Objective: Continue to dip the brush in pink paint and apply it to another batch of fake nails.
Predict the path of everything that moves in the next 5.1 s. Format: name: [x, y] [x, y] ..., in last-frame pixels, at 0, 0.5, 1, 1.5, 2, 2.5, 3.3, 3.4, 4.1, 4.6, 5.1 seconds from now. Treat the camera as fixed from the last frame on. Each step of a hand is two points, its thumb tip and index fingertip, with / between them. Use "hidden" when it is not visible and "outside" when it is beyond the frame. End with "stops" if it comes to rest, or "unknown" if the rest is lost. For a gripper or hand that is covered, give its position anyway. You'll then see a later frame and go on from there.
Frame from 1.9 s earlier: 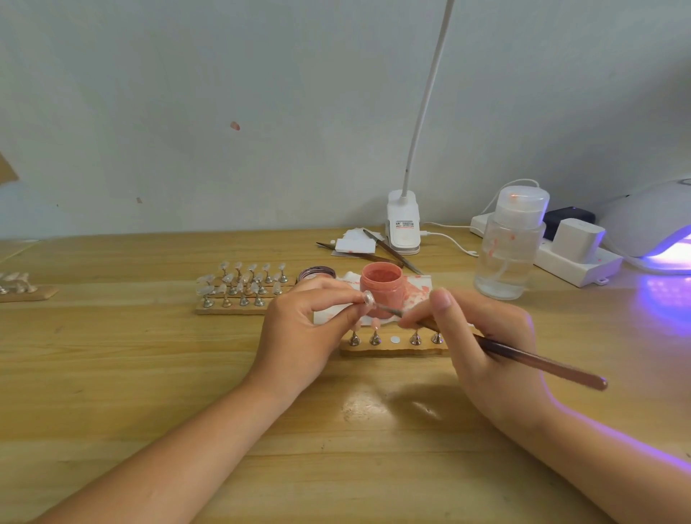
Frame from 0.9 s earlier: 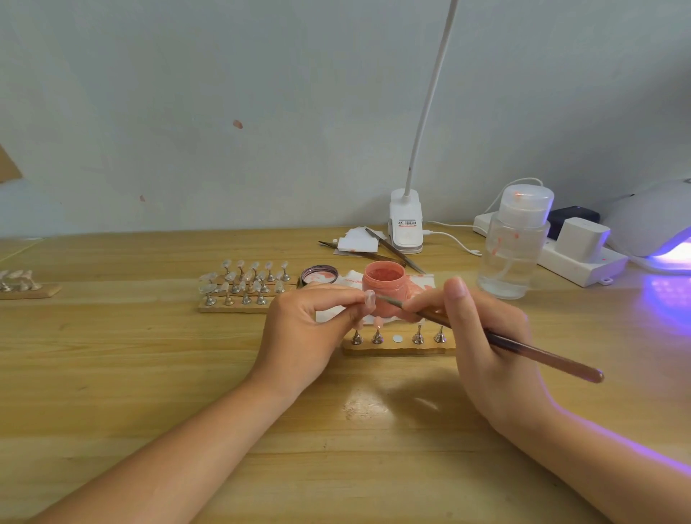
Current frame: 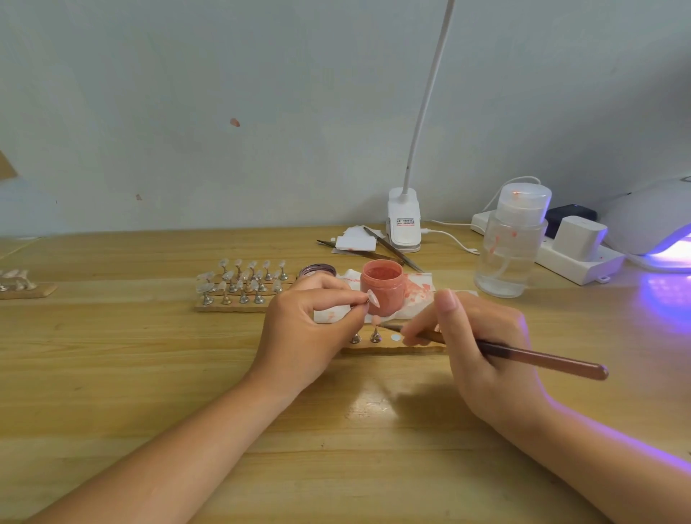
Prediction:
brown-handled nail brush: [492, 349] [493, 344] [493, 339] [489, 336] [487, 339] [483, 347] [486, 345] [491, 348] [484, 339] [491, 339] [483, 338]
right hand: [448, 283]/[400, 327] [448, 281]/[400, 324] [448, 284]/[405, 324] [438, 280]/[403, 322] [429, 287]/[403, 295] [426, 291]/[393, 328] [428, 289]/[397, 327] [433, 286]/[398, 325] [442, 284]/[398, 313] [444, 283]/[401, 320] [433, 282]/[395, 318]

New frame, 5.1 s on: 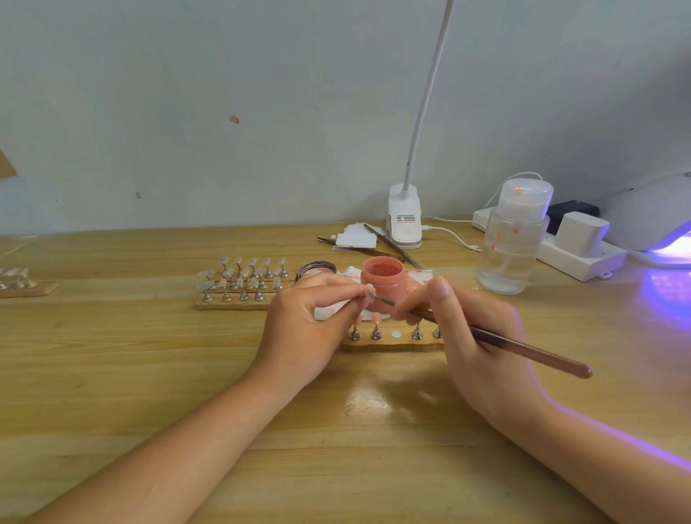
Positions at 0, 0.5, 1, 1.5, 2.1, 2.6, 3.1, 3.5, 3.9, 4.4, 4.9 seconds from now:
brown-handled nail brush: [484, 335] [482, 338] [494, 245] [415, 223] [457, 216] [493, 238] [487, 333] [492, 330] [494, 325] [498, 324] [482, 343]
left hand: [371, 296]/[381, 288] [367, 299]/[383, 290] [369, 294]/[376, 295] [365, 294]/[374, 296] [365, 295]/[373, 300] [367, 296]/[376, 300] [370, 296]/[379, 289] [371, 297]/[378, 285] [374, 296]/[380, 294] [376, 300]/[376, 298] [368, 298]/[371, 295]
right hand: [433, 279]/[396, 315] [433, 280]/[395, 312] [426, 216]/[435, 236] [362, 233]/[401, 250] [407, 207]/[439, 232] [436, 205]/[435, 240] [414, 278]/[395, 316] [433, 272]/[398, 311] [440, 272]/[403, 317] [456, 264]/[412, 302] [426, 281]/[394, 320]

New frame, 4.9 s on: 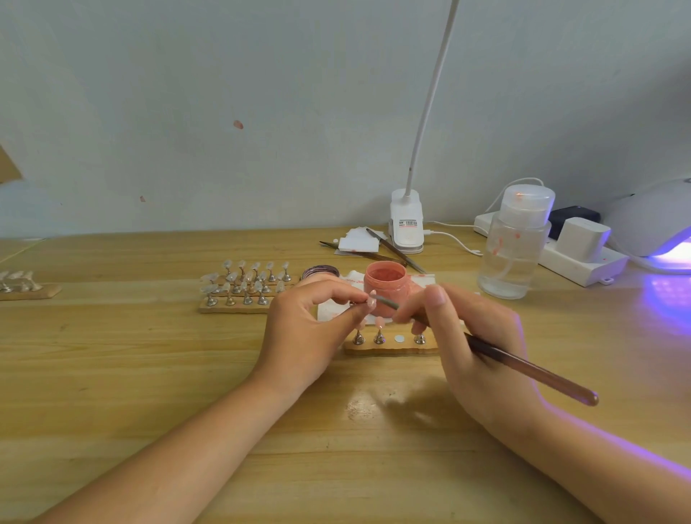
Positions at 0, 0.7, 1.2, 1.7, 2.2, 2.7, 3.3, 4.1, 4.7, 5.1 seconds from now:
brown-handled nail brush: [486, 348] [499, 343] [483, 339] [490, 336] [470, 331] [446, 337] [463, 329] [457, 338] [470, 333] [467, 339]
fake nail on metal stand: [370, 300] [369, 296] [369, 295] [371, 297] [379, 303] [383, 307] [399, 302] [400, 332] [395, 327] [395, 327]
left hand: [372, 302]/[375, 300] [375, 302]/[375, 301] [374, 298]/[384, 295] [368, 302]/[380, 291] [388, 310]/[392, 295] [387, 316]/[398, 305] [407, 330]/[409, 296] [397, 347]/[391, 307] [390, 346]/[384, 306] [389, 342]/[387, 308]
right hand: [430, 286]/[398, 325] [443, 284]/[408, 336] [430, 281]/[398, 310] [427, 277]/[401, 326] [396, 292]/[402, 284] [373, 323]/[393, 287] [392, 306]/[416, 290] [392, 329]/[405, 311] [409, 325]/[419, 310] [407, 325]/[413, 305]

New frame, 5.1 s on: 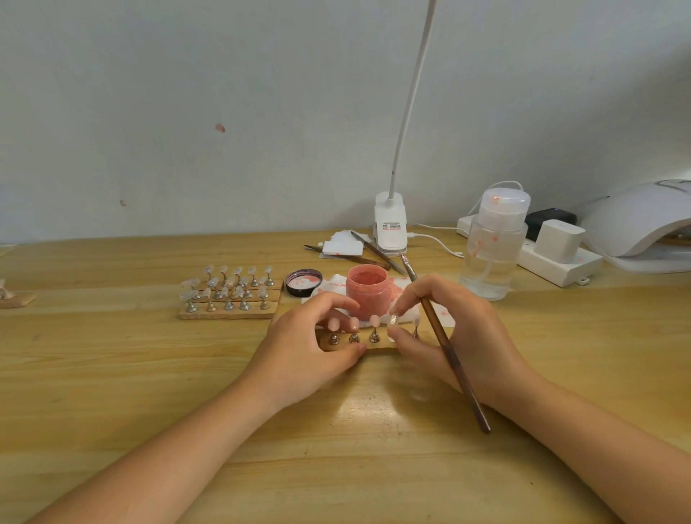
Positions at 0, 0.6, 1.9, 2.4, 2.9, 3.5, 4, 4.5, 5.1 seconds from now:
brown-handled nail brush: [444, 341] [427, 355] [413, 223] [451, 217] [465, 333] [474, 363] [470, 361] [463, 356] [474, 355]
fake nail on metal stand: [393, 327] [368, 322] [342, 298] [346, 298] [347, 300] [348, 305] stops
left hand: [369, 346]/[368, 312] [379, 331]/[369, 313] [350, 308]/[355, 304] [350, 308]/[356, 304] [351, 308]/[360, 293] [350, 310]/[356, 292] [351, 309]/[359, 295] [357, 307]/[364, 295] [358, 308]/[364, 294]
right hand: [385, 329]/[392, 309] [354, 337]/[378, 306] [363, 220]/[398, 245] [408, 199]/[427, 234] [400, 276]/[379, 286] [401, 298]/[381, 334] [403, 300]/[380, 340] [404, 296]/[376, 330] [412, 295]/[382, 340]

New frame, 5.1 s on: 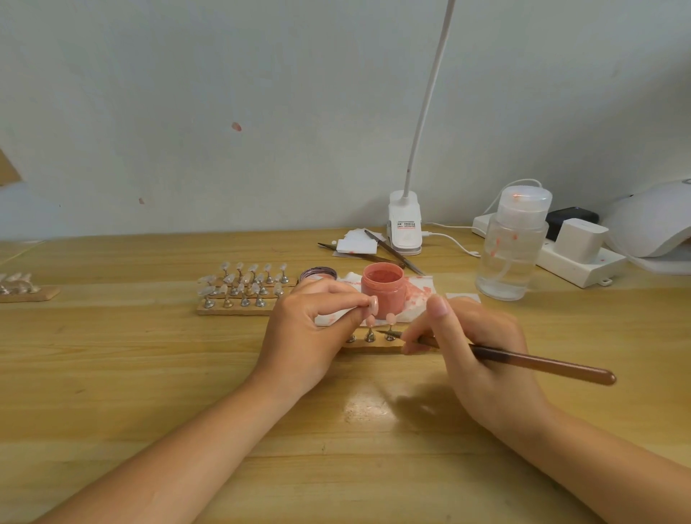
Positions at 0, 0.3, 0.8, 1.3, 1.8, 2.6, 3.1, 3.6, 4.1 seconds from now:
brown-handled nail brush: [497, 354] [498, 354] [487, 352] [478, 356] [495, 360] [471, 357] [492, 361] [490, 359] [474, 352]
left hand: [375, 305]/[382, 292] [376, 305]/[384, 295] [367, 307]/[383, 298] [370, 311]/[378, 299] [370, 312]/[377, 300] [369, 306]/[372, 303] [368, 307]/[374, 301] [367, 305]/[375, 299] [361, 302]/[378, 294]
right hand: [433, 292]/[400, 338] [434, 289]/[402, 334] [422, 290]/[396, 327] [413, 298]/[390, 313] [432, 291]/[399, 330] [414, 295]/[386, 311] [433, 292]/[397, 328] [427, 298]/[397, 348] [420, 288]/[389, 309]

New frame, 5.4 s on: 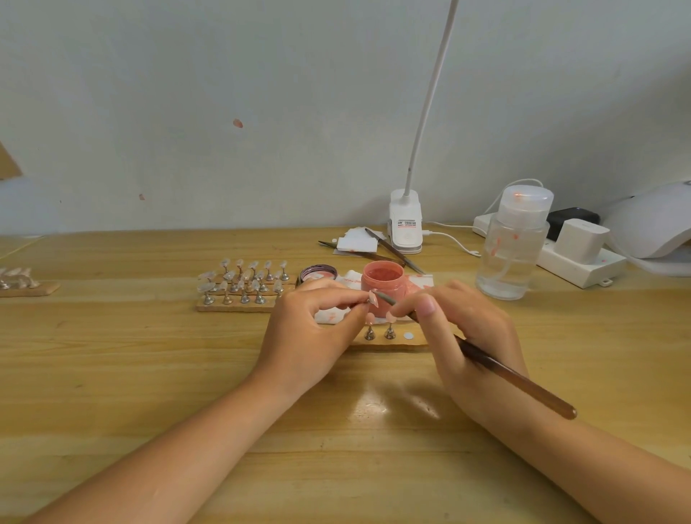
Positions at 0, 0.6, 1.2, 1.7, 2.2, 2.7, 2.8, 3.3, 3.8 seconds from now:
brown-handled nail brush: [475, 353] [479, 353] [485, 352] [500, 353] [504, 349] [489, 358] [493, 358] [496, 353] [501, 344]
left hand: [363, 306]/[377, 295] [365, 305]/[380, 293] [376, 302]/[383, 292] [376, 301]/[382, 289] [370, 304]/[379, 291] stops
right hand: [425, 288]/[390, 314] [431, 286]/[395, 317] [439, 283]/[401, 320] [444, 289]/[407, 340] [449, 284]/[409, 320] [428, 291]/[396, 337] [434, 289]/[399, 328] [434, 289]/[400, 338] [452, 284]/[409, 318]

